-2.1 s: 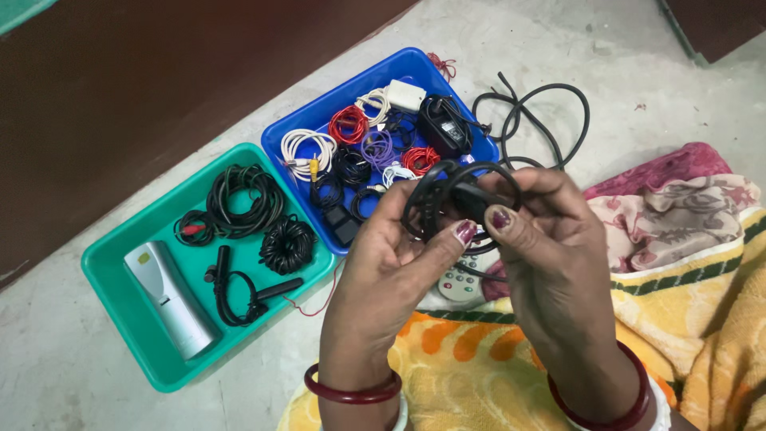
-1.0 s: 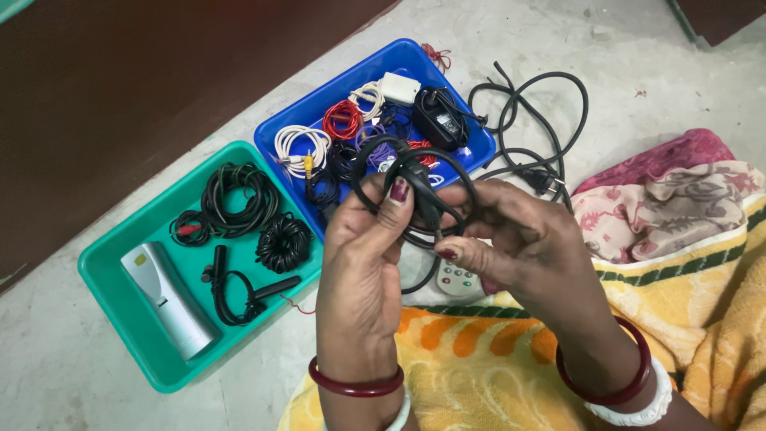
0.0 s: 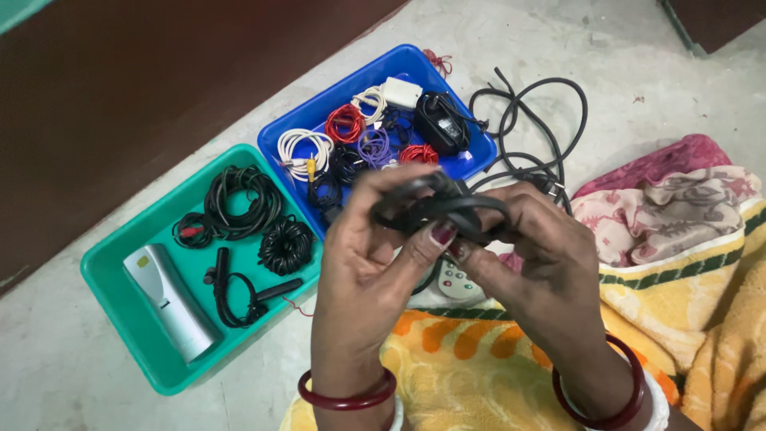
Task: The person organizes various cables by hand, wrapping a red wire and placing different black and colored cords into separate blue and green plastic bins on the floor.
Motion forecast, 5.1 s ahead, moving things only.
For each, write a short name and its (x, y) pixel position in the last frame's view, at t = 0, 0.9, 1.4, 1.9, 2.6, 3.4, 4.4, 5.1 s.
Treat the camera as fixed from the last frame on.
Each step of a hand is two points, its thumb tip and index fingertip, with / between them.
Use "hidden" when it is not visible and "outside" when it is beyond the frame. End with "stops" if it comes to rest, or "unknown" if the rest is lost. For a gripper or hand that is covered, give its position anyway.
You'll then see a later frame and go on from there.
short black power cord with plug: (440, 208) (477, 262) (457, 234) (526, 188) (571, 226) (509, 269) (474, 213) (490, 218)
left hand: (453, 231)/(432, 173) (412, 227)/(405, 215) (381, 209)/(380, 216) (405, 197)/(422, 208) (498, 335)/(495, 306) (501, 285)/(497, 205) (475, 235)/(463, 197) (463, 246)/(469, 255)
right hand: (459, 251)/(473, 231) (483, 224)/(494, 201) (496, 201)/(491, 188) (575, 177)/(554, 181) (627, 106)/(602, 129) (546, 236)/(530, 231) (486, 237)/(476, 191) (521, 214)/(531, 171)

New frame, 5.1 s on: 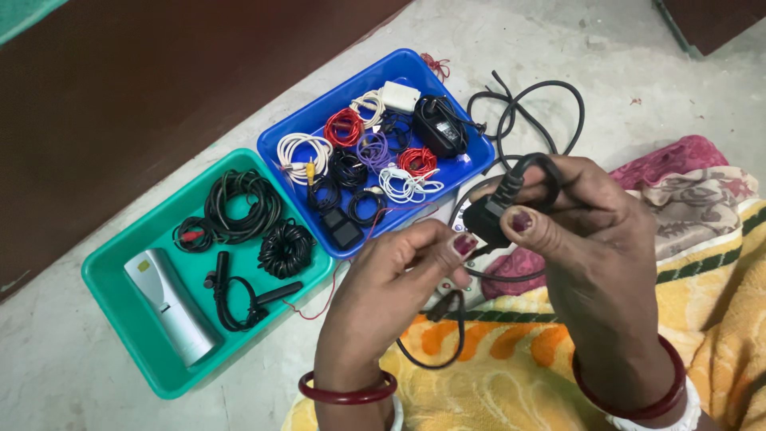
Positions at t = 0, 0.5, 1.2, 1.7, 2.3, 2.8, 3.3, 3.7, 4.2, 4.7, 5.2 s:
short black power cord with plug: (488, 220) (476, 213) (445, 265) (469, 212) (472, 200) (466, 212) (459, 214) (445, 222) (445, 223) (452, 228) (442, 223)
left hand: (462, 248)/(468, 257) (438, 233)/(447, 236) (444, 231)/(455, 215) (433, 231)/(452, 193) (435, 223)/(443, 206) (410, 200)/(447, 216) (452, 242)/(451, 204) (455, 261)/(449, 193) (442, 256)/(431, 176) (444, 264)/(434, 169) (425, 243)/(424, 204)
right hand: (518, 216)/(527, 174) (468, 231)/(489, 186) (479, 243)/(449, 203) (489, 250)/(492, 151) (461, 239)/(482, 158) (450, 232)/(483, 163) (457, 225)/(472, 181) (462, 223)/(452, 185) (496, 221)/(493, 142) (479, 269)/(474, 176) (435, 268)/(452, 183)

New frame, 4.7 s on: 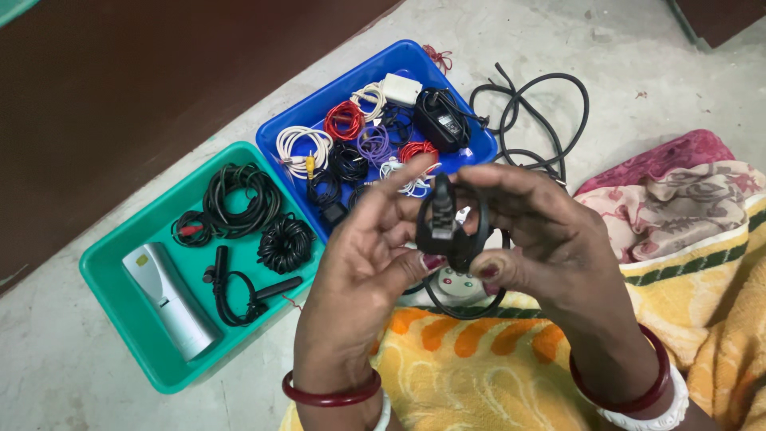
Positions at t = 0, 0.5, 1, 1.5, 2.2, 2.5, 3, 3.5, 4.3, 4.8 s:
short black power cord with plug: (450, 224) (441, 218) (457, 205) (446, 212) (453, 227) (454, 230) (444, 223) (448, 223) (427, 199) (427, 215)
left hand: (442, 260)/(432, 162) (423, 238)/(422, 198) (436, 241)/(456, 213) (420, 215)/(452, 190) (451, 257)/(462, 196) (452, 262)/(430, 183) (444, 251)/(436, 191) (439, 250)/(429, 191) (418, 204)/(429, 185) (412, 215)/(419, 192)
right hand: (478, 266)/(473, 170) (433, 265)/(451, 177) (448, 237)/(472, 163) (438, 235)/(460, 184) (492, 238)/(465, 176) (467, 248)/(464, 193) (475, 254)/(462, 196) (483, 255)/(462, 188) (426, 237)/(443, 211) (458, 234)/(474, 167)

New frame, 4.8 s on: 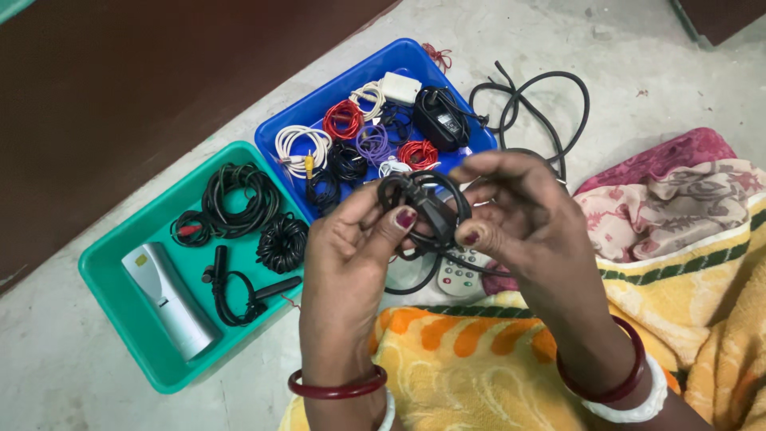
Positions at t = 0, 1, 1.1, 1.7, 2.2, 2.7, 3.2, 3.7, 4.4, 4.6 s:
short black power cord with plug: (427, 211) (437, 213) (436, 215) (426, 200) (419, 201) (433, 214) (443, 217) (448, 209) (452, 207) (450, 218)
left hand: (413, 210)/(419, 188) (420, 212)/(415, 196) (406, 198)/(421, 193) (435, 213)/(442, 187) (444, 226)/(441, 198) (445, 238)/(445, 201) (444, 241)/(439, 193) (436, 226)/(444, 202) (430, 232)/(430, 200) (425, 221)/(431, 205)
right hand: (459, 229)/(474, 163) (444, 260)/(457, 195) (438, 261)/(456, 200) (430, 245)/(450, 200) (430, 240)/(446, 208) (471, 227)/(454, 177) (466, 247)/(459, 179) (465, 240)/(473, 176) (467, 241)/(484, 182) (467, 249)/(474, 190)

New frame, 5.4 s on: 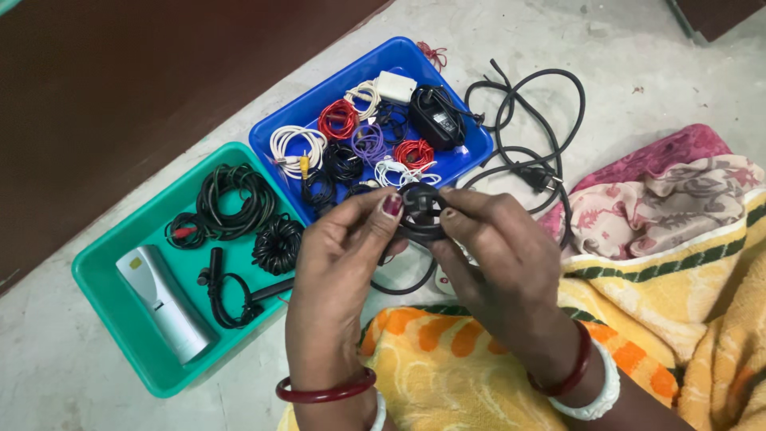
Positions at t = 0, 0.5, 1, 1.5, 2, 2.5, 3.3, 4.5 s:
short black power cord with plug: (420, 212) (417, 216) (418, 209) (420, 213) (416, 203) (448, 209) (432, 201) (436, 210)
left hand: (392, 204)/(402, 194) (390, 202)/(400, 188) (416, 234)/(396, 181) (425, 234)/(400, 177) (420, 237)/(393, 168) (439, 240)/(423, 174) (401, 205)/(404, 174) (397, 206)/(411, 180)
right hand: (435, 240)/(450, 217) (436, 237)/(447, 228) (436, 239)/(455, 240) (461, 231)/(487, 206) (459, 238)/(462, 182) (475, 206)/(470, 173) (509, 183)/(465, 177) (488, 211)/(463, 189)

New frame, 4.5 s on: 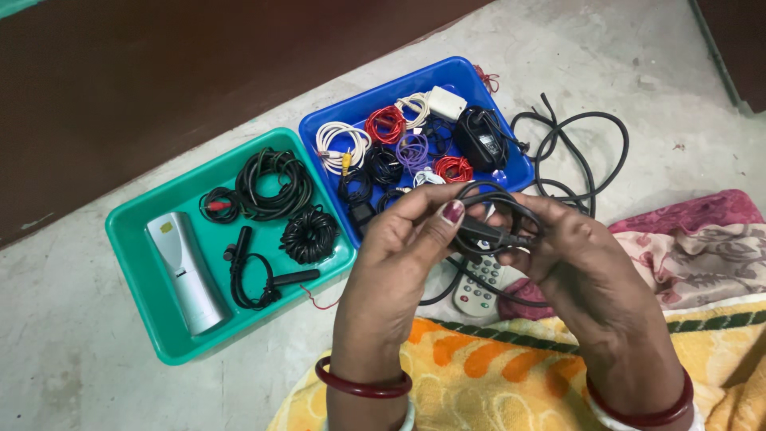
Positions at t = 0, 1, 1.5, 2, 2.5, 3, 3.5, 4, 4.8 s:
short black power cord with plug: (488, 223) (489, 225) (487, 225) (487, 222) (494, 210) (502, 203) (508, 211) (500, 200) (496, 215)
left hand: (457, 211)/(472, 189) (462, 213)/(476, 194) (464, 218)/(476, 196) (463, 219)/(472, 193) (437, 187)/(451, 169) (465, 214)/(470, 184) (497, 224)/(480, 183) (500, 212)/(490, 174) (467, 201)/(468, 175)
right hand: (538, 231)/(512, 208) (538, 219)/(531, 232) (532, 220)/(511, 207) (531, 220)/(509, 202) (543, 201)/(521, 187) (548, 202)/(524, 189) (535, 218)/(509, 203) (531, 216)/(511, 202) (533, 230)/(510, 207)

